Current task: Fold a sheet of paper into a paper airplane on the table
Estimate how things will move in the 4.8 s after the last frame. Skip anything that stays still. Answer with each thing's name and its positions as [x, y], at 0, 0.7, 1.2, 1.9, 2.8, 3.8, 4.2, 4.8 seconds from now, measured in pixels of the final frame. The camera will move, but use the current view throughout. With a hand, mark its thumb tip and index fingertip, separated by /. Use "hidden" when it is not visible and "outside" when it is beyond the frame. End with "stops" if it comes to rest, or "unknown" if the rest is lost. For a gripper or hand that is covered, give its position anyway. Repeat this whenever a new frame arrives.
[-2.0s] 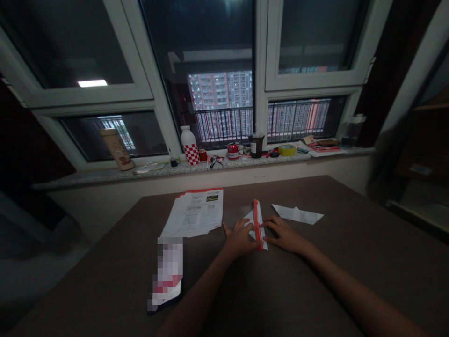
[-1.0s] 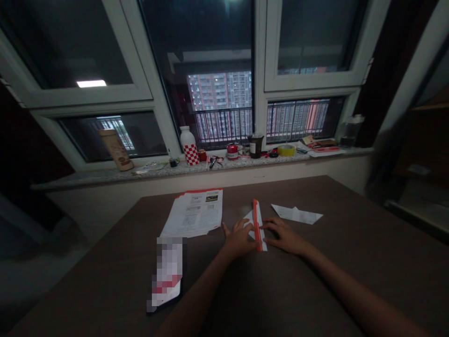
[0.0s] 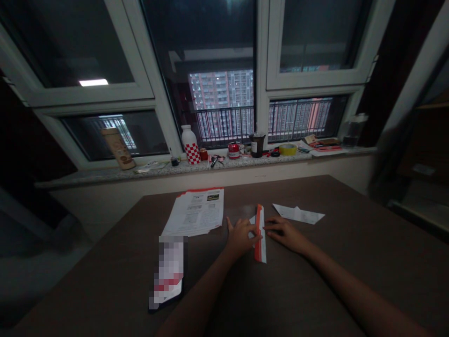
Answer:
folded white paper with red stripe: [259, 232] [260, 234] [261, 234] [261, 234] [262, 241] stops
left hand: [262, 234]/[257, 236] [261, 235]/[260, 227] [262, 237]/[261, 225] [263, 237]/[260, 227] [258, 236]/[258, 225] stops
right hand: [268, 234]/[263, 230] [267, 231]/[264, 231] [266, 227]/[263, 225] [266, 225]/[261, 222] [264, 227]/[261, 226] [265, 227]/[260, 224] [264, 224]/[260, 219] [263, 219]/[259, 216]

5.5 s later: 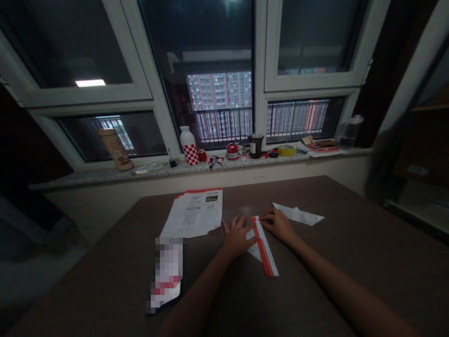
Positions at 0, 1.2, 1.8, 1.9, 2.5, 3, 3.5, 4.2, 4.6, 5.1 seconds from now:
folded white paper with red stripe: [261, 244] [261, 242] [258, 239] [258, 239] [254, 230] [256, 233] [256, 232] [256, 228] [255, 227] [253, 224]
left hand: [259, 238]/[256, 225] [259, 237]/[256, 229] [260, 239]/[256, 226] [260, 238]/[256, 225] [254, 229]/[252, 220] [258, 232]/[254, 223] [256, 231]/[255, 223] [258, 233]/[257, 223] [257, 229]/[256, 221] [255, 227]/[253, 218]
right hand: [262, 222]/[261, 220] [266, 236]/[260, 233] [265, 239]/[260, 226] [265, 240]/[260, 227] [265, 238]/[260, 229] [264, 237]/[261, 229] [265, 241]/[261, 230] [265, 242]/[262, 227] [265, 248]/[261, 227] [265, 250]/[260, 228]

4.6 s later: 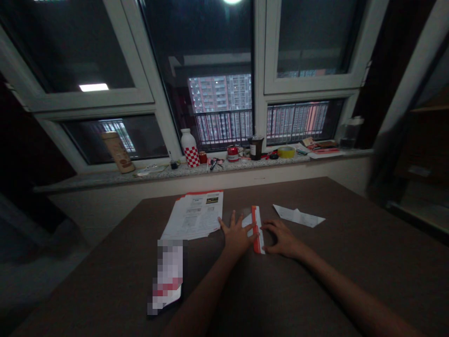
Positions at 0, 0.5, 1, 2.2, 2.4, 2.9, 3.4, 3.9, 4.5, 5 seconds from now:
folded white paper with red stripe: [255, 229] [253, 226] [252, 229] [254, 233] [255, 235] [257, 243] [258, 246] [261, 251] [260, 254] [260, 261]
left hand: [257, 232]/[256, 224] [256, 229]/[254, 221] [255, 233]/[254, 226] [253, 232]/[255, 224] [254, 235]/[256, 226] [254, 234]/[257, 230] [256, 239]/[256, 230] [256, 239]/[257, 234] stops
right hand: [266, 250]/[261, 229] [265, 252]/[260, 230] [264, 251]/[260, 235] [263, 233]/[260, 232] stops

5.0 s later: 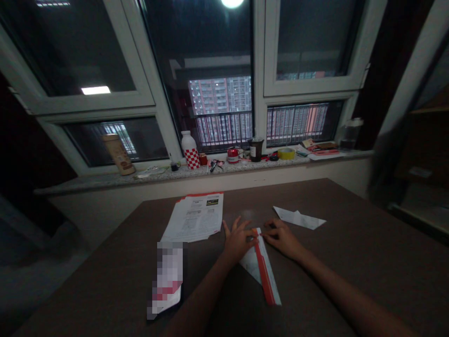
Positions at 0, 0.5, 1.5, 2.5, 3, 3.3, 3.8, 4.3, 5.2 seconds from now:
folded white paper with red stripe: [261, 264] [260, 264] [258, 257] [256, 241] [256, 241] [255, 237] [252, 234] [253, 237] [254, 240]
left hand: [257, 242]/[258, 236] [257, 241]/[258, 234] [257, 235]/[257, 229] [255, 236]/[256, 228] [256, 236]/[257, 230] [255, 232]/[255, 227] [251, 229]/[250, 224] [251, 231]/[252, 228] [254, 232]/[256, 226]
right hand: [265, 236]/[261, 236] [264, 233]/[261, 231] [264, 238]/[262, 233] [264, 235]/[262, 226] [261, 247]/[261, 226] [261, 250]/[261, 226] [261, 262]/[259, 229] [262, 245]/[259, 240] [262, 234]/[259, 233]

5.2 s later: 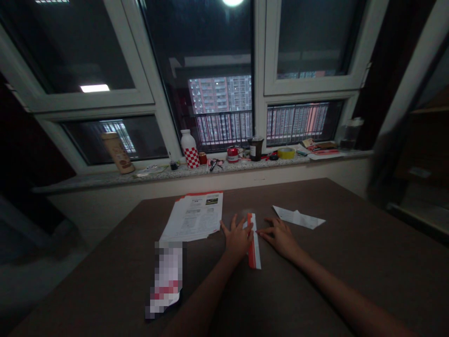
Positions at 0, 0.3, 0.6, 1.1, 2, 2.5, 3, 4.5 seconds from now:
folded white paper with red stripe: [253, 240] [254, 244] [253, 252] [254, 252] [258, 252] [259, 252] [256, 245] [253, 237]
left hand: [253, 232]/[255, 225] [254, 235]/[255, 228] [255, 237]/[255, 232] [255, 238]/[255, 229] [258, 239]/[256, 230] [258, 238]/[255, 228] [255, 231]/[252, 224] [253, 231]/[251, 224]
right hand: [261, 234]/[258, 232] [262, 237]/[258, 236] [264, 241]/[260, 240] [263, 231]/[260, 228] [264, 229]/[259, 220] [262, 236]/[259, 227] [264, 246]/[260, 231] [261, 251]/[259, 231]

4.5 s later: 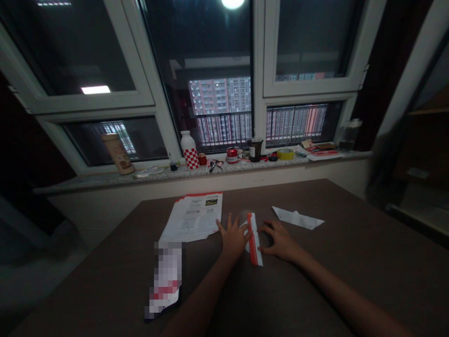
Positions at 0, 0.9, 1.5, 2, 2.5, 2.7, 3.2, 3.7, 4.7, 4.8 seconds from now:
folded white paper with red stripe: [253, 238] [252, 236] [253, 237] [256, 238] [260, 235] [263, 228] [260, 227] [261, 229] stops
left hand: [252, 231]/[250, 225] [250, 228]/[249, 223] [252, 230]/[245, 222] [249, 230]/[247, 222] [252, 228]/[248, 221] [252, 228]/[250, 223] [258, 230]/[260, 222] [261, 233]/[260, 224] stops
right hand: [261, 251]/[259, 232] [263, 264]/[258, 232] [260, 248]/[259, 228] [261, 242]/[259, 226] [263, 230]/[263, 229] [267, 223]/[268, 225] [265, 223]/[263, 223] [264, 225]/[262, 224] stops

